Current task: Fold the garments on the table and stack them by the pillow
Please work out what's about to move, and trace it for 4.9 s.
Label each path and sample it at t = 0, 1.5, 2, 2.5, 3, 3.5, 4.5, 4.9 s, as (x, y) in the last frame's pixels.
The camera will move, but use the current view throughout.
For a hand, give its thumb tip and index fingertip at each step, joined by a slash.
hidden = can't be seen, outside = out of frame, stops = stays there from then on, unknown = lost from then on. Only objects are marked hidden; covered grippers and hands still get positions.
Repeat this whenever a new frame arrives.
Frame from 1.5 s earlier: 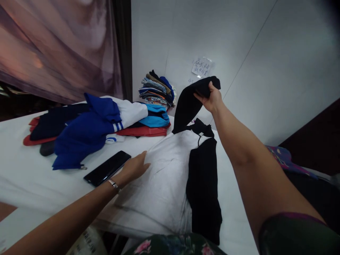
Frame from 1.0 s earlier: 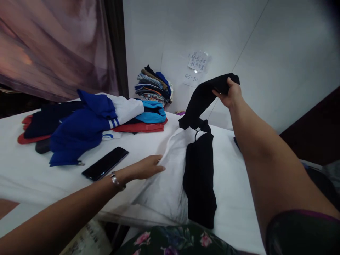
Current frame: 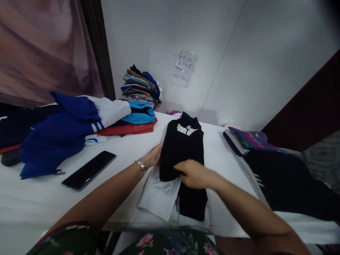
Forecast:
left hand: (165, 142)/(170, 149) (171, 154)/(171, 147) (171, 152)/(173, 149) (170, 152)/(174, 152) (164, 153)/(160, 147) (160, 160)/(159, 158) stops
right hand: (182, 177)/(175, 177) (174, 127)/(179, 129) (181, 131)/(184, 132) (178, 124)/(180, 126) (182, 128)/(182, 129) (178, 129)/(180, 129) (179, 125)/(182, 120) (171, 133)/(174, 130)

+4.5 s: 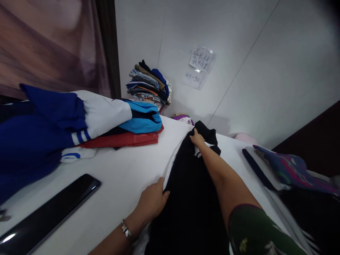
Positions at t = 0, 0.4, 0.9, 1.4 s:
black and white hoodie: (190, 193) (190, 202) (188, 212) (193, 222)
left hand: (167, 192)/(164, 187) (168, 191)/(165, 184) (171, 190)/(166, 182) (167, 214)/(158, 195)
right hand: (190, 136)/(195, 130) (180, 147)/(183, 142) (195, 193)/(193, 179) outside/(213, 229)

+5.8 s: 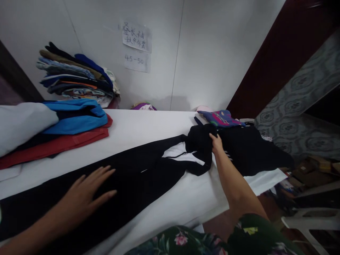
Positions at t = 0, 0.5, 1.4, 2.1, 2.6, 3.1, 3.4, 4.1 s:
black and white hoodie: (120, 188) (123, 186) (123, 186) (120, 187) (120, 184) (119, 184) (117, 185) (117, 181)
left hand: (108, 187)/(110, 170) (116, 189)/(119, 172) (109, 226)/(133, 207) (140, 191)/(143, 185) (164, 164)/(161, 167) (160, 162)/(159, 166) (160, 162)/(160, 165) (157, 157)/(156, 160)

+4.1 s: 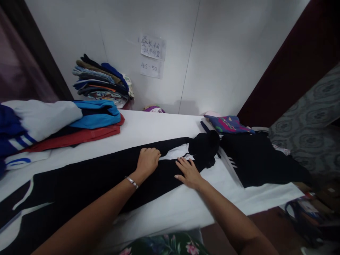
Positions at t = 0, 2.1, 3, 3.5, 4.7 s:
black and white hoodie: (122, 174) (115, 179) (117, 184) (114, 181) (107, 182)
right hand: (175, 176)/(175, 162) (173, 180)/(167, 174) (191, 170)/(190, 160) (194, 169)/(196, 158) (186, 189)/(182, 186)

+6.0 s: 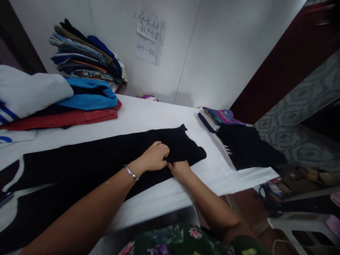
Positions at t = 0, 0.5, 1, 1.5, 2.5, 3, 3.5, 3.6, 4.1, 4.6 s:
black and white hoodie: (109, 164) (113, 165) (115, 165) (114, 167) (117, 166) (119, 166) (154, 159) (152, 158) (150, 156) (155, 158)
left hand: (164, 161)/(166, 160) (172, 151)/(166, 153) (156, 139)/(156, 134) (152, 141)/(152, 145) (166, 152)/(162, 141) (165, 151)/(162, 141) (182, 152)/(181, 141) stops
right hand: (167, 163)/(164, 157) (190, 151)/(189, 143) (187, 154)/(187, 146) (178, 142)/(179, 134) (176, 137)/(177, 132) (185, 139)/(186, 141) unknown

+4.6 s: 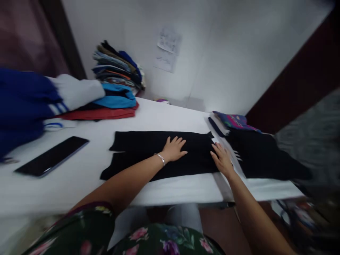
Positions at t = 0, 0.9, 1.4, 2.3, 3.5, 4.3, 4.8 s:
black and white hoodie: (162, 154) (168, 157) (170, 154) (171, 156) (169, 157) (163, 156) (163, 155)
left hand: (186, 152)/(185, 141) (108, 155)/(107, 162) (116, 164)/(108, 171) (109, 161)/(108, 163) (123, 132)/(117, 133) (126, 138)/(113, 129) (125, 139)/(110, 129)
right hand: (211, 153)/(210, 145) (195, 156)/(193, 149) (155, 175)/(148, 166) (156, 175)/(150, 167) (154, 175)/(149, 167) (165, 158)/(161, 148) (167, 159)/(166, 148)

